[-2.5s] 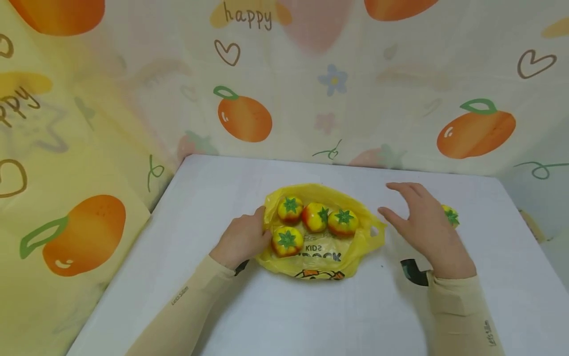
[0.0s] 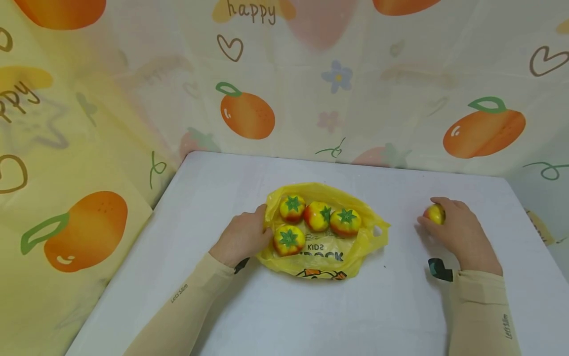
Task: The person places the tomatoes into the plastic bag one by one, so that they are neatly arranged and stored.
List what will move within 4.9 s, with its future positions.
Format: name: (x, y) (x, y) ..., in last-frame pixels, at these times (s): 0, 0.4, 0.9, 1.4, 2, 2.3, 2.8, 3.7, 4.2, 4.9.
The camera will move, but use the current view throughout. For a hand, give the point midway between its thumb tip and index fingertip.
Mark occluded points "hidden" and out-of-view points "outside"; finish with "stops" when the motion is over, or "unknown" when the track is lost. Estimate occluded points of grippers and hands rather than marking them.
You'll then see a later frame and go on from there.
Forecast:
yellow-red tomato with green leaves: (436, 216) (430, 210) (403, 207) (372, 216) (343, 227) (334, 235) (325, 242) (324, 245) (320, 246) (319, 246)
right hand: (419, 211) (411, 205) (384, 201) (353, 211) (324, 226) (314, 234) (307, 240) (304, 242) (301, 243) (300, 244)

